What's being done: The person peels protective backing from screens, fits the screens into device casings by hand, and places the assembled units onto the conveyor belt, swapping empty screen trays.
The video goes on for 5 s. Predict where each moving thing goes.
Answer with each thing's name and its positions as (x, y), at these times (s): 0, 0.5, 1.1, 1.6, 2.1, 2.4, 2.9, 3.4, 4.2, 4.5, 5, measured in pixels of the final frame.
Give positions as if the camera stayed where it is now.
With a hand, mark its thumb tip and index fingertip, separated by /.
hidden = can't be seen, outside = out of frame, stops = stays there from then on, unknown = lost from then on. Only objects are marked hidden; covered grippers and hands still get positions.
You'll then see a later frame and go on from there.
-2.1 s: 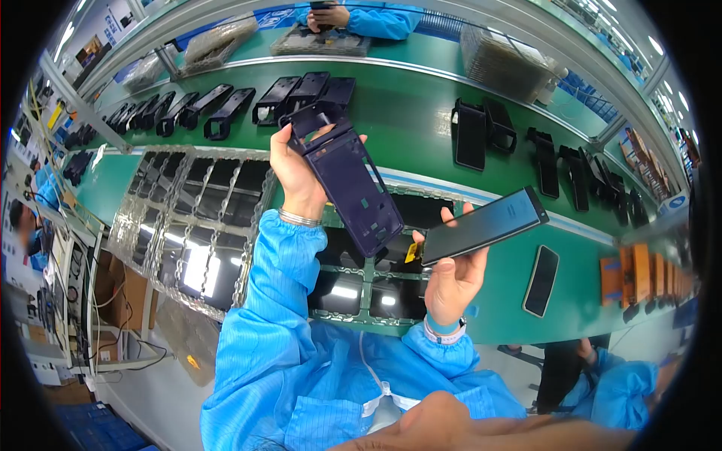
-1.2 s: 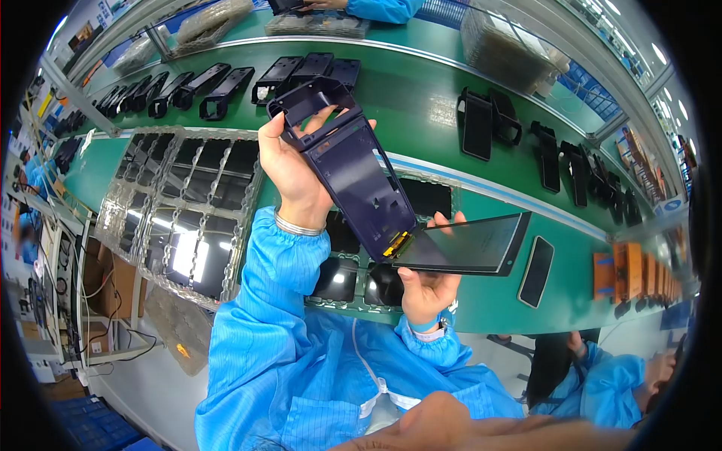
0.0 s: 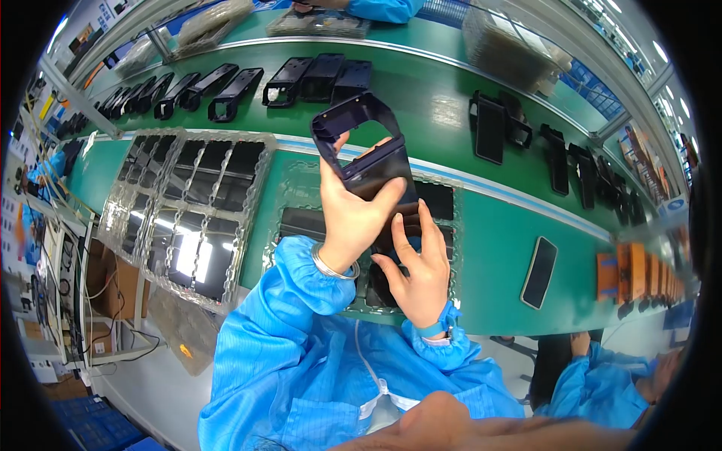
dark purple device casing: (373, 175) (447, 183) (498, 168) (420, 107) (469, 120) stops
black screen panel: (389, 203) (442, 196) (492, 189) (422, 112) (470, 121) stops
dark purple device casing: (353, 80) (353, 80) (353, 80) (353, 80) (353, 80) (353, 80) (353, 80) (353, 80) (353, 80) (353, 80) (393, 91)
black screen panel: (381, 289) (381, 289) (381, 289) (400, 287) (478, 248) (426, 253) (425, 222) (449, 207) (526, 226) (531, 217) (534, 225)
left hand: (399, 181)/(352, 131) (405, 216)/(380, 146) (431, 247)/(428, 227) (404, 127)/(399, 130) (441, 198)/(445, 208) (408, 195)/(402, 198) (333, 183)/(321, 173) (416, 267)/(426, 238) (343, 189)/(316, 168) (421, 135)/(400, 113) (384, 103)/(346, 70)
right hand: (382, 259)/(393, 219) (426, 265)/(404, 212) (435, 229)/(468, 191) (406, 305)/(398, 266) (453, 284)/(498, 218) (465, 252)/(406, 251) (453, 239)/(411, 223) (457, 238)/(435, 212) (489, 266)/(519, 210) (508, 267)/(507, 216) (495, 258)/(516, 217)

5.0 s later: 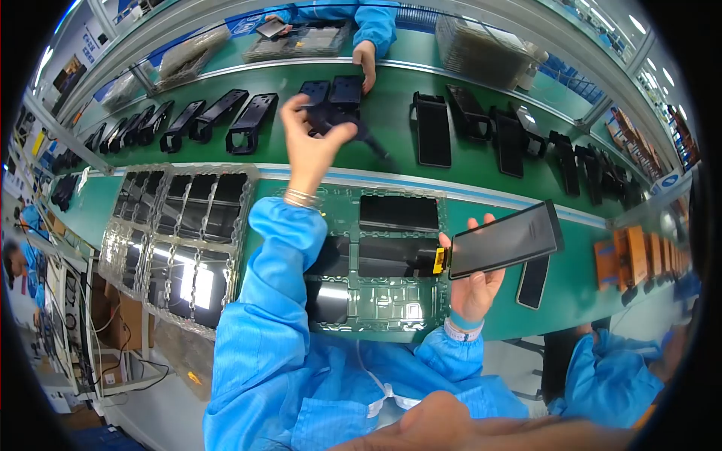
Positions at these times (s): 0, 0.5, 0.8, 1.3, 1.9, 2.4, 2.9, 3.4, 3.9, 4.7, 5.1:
dark purple device casing: (342, 124) (322, 211) (314, 212) (305, 215) (291, 221) (295, 220) (337, 213) (431, 222) (454, 188) (403, 133) (403, 133)
black screen panel: (504, 240) (452, 254) (446, 256) (433, 284) (349, 233) (353, 233) (372, 230) (412, 215) (444, 203) (406, 133) (406, 133)
black screen panel: (396, 256) (396, 256) (396, 256) (396, 256) (396, 256) (396, 256) (396, 256) (396, 256) (396, 256) (432, 250) (392, 279)
left hand: (351, 126)/(311, 98) (275, 144)/(313, 132) (267, 145)/(313, 131) (255, 155)/(301, 129) (274, 184)/(320, 131) (276, 176)/(323, 134) (381, 208)/(348, 170) (427, 281)/(423, 231) (408, 244)/(408, 230) (402, 198)/(407, 204) (383, 227)/(374, 215)
right hand: (475, 271)/(496, 225) (425, 280)/(462, 230) (416, 271)/(462, 227) (391, 302)/(446, 248) (368, 280)/(381, 241) (367, 282)/(380, 243) (369, 277)/(394, 231) (480, 252)/(423, 225) (431, 240)/(457, 205) (418, 274)/(450, 212) (429, 257)/(379, 266)

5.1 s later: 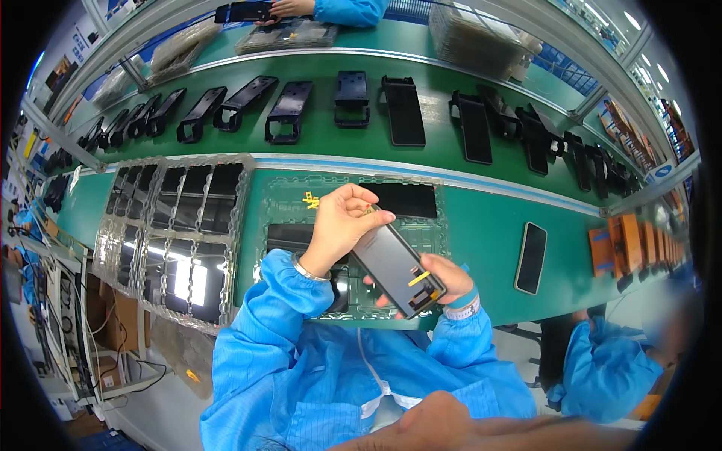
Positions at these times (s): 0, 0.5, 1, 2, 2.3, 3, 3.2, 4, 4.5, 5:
dark purple device casing: (352, 99) (352, 99) (352, 99) (352, 99) (352, 99) (352, 99) (352, 99) (343, 167) (344, 182) (348, 184)
black screen panel: (395, 264) (383, 267) (415, 224) (427, 212) (419, 211) (497, 224) (493, 214) (493, 221) (478, 244) (456, 252)
left hand: (384, 213)/(376, 201) (364, 213)/(355, 211) (325, 191)/(314, 182) (393, 256)/(407, 249) (416, 259)/(414, 247) (322, 176)/(303, 158) (388, 140)/(377, 114) (274, 115)/(314, 102) (275, 120)/(326, 100) (270, 133)/(326, 101)
right hand: (433, 241)/(381, 252) (412, 247)/(367, 258) (433, 234)/(398, 228) (443, 226)/(407, 217) (436, 231)/(404, 221) (473, 261)/(482, 207) (486, 259)/(468, 213) (462, 256)/(478, 210) (430, 269)/(470, 220) (398, 280)/(437, 230)

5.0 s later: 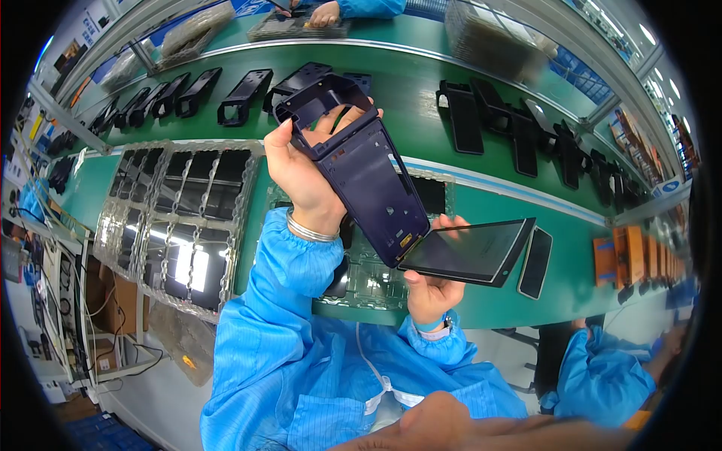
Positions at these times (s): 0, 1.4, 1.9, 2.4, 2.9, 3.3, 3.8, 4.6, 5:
dark purple device casing: (361, 175) (405, 172) (468, 185) (445, 122) (453, 112) stops
black screen panel: (469, 251) (436, 219) (446, 143) (447, 126) (454, 117) stops
black screen panel: (428, 195) (428, 195) (428, 195) (428, 195) (425, 190) (434, 223) (402, 248) (431, 217) (448, 212)
left hand: (282, 119)/(340, 90) (418, 185)/(388, 131) (422, 253)/(424, 231) (413, 153)/(420, 157) (421, 125)/(418, 125) (398, 179)/(405, 188) (367, 182)/(362, 182) (423, 256)/(425, 247) (418, 255)/(416, 249)
right hand: (405, 276)/(447, 227) (383, 256)/(415, 196) (468, 234)/(428, 199) (425, 220)/(428, 194) (408, 208)/(401, 164) (456, 240)/(455, 180) (425, 234)/(381, 235) (444, 235)/(413, 223) (451, 231)/(425, 213)

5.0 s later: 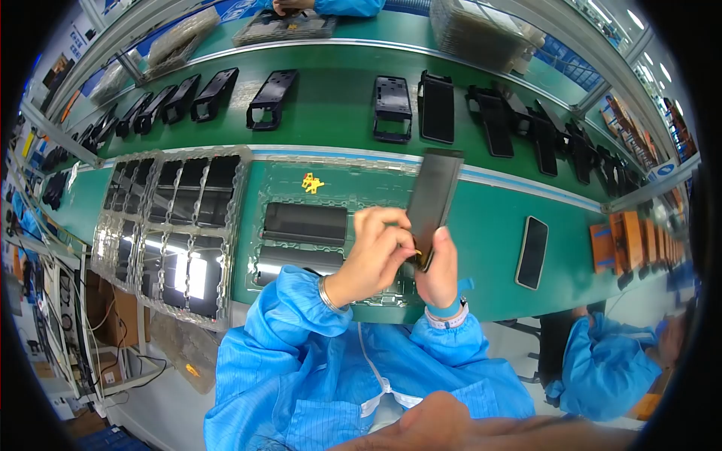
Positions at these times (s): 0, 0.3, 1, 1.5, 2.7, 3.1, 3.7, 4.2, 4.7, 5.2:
dark purple device casing: (391, 108) (391, 108) (403, 100) (340, 168) (308, 188) (301, 197) (351, 178) (370, 182) (432, 184) (431, 138)
black screen panel: (432, 207) (470, 202) (509, 216) (485, 218) (392, 219) (345, 221) (372, 208) (384, 209) (414, 166) (429, 144)
left hand: (410, 251)/(407, 246) (315, 187)/(308, 175) (414, 134)/(374, 108) (278, 108)/(322, 94) (275, 136)/(340, 109) (285, 150)/(347, 109) (354, 157)/(348, 134) (388, 196)/(374, 150) (410, 247)/(401, 225) (397, 173)/(404, 174)
right hand: (442, 226)/(415, 209) (477, 219)/(462, 192) (504, 256)/(488, 204) (440, 250)/(473, 199) (378, 266)/(402, 225) (378, 268)/(389, 226) (379, 264)/(390, 223) (367, 264)/(399, 200) (457, 232)/(411, 201) (421, 210)/(435, 182)

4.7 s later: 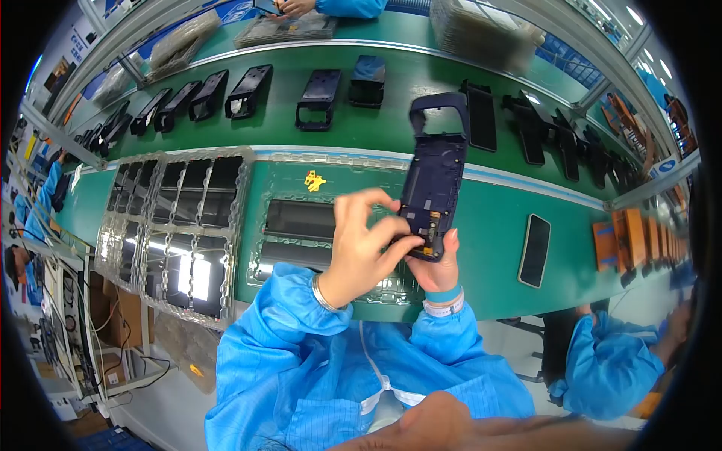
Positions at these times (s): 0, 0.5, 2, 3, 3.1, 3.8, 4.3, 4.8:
dark purple device casing: (433, 180) (432, 136) (452, 102) stops
black screen panel: (414, 165) (430, 142) (451, 106) stops
black screen panel: (294, 257) (294, 257) (387, 257) (446, 225) (445, 210) (432, 204) (483, 200) (530, 225)
clear plastic screen tray: (351, 228) (351, 228) (351, 228) (420, 241) (420, 240) (427, 235) stops
left hand: (413, 244)/(404, 223) (400, 172)/(406, 173) (367, 215)/(369, 211) (385, 179)/(378, 176) (380, 181)/(368, 178) (430, 248)/(427, 238) (417, 225)/(417, 222) (392, 140)/(347, 110)
right hand: (460, 229)/(414, 199) (423, 208)/(438, 180) (406, 245)/(375, 257) (476, 225)/(429, 215) (471, 213)/(427, 202) (455, 219)/(414, 211) (501, 214)/(470, 189) (498, 266)/(519, 205)

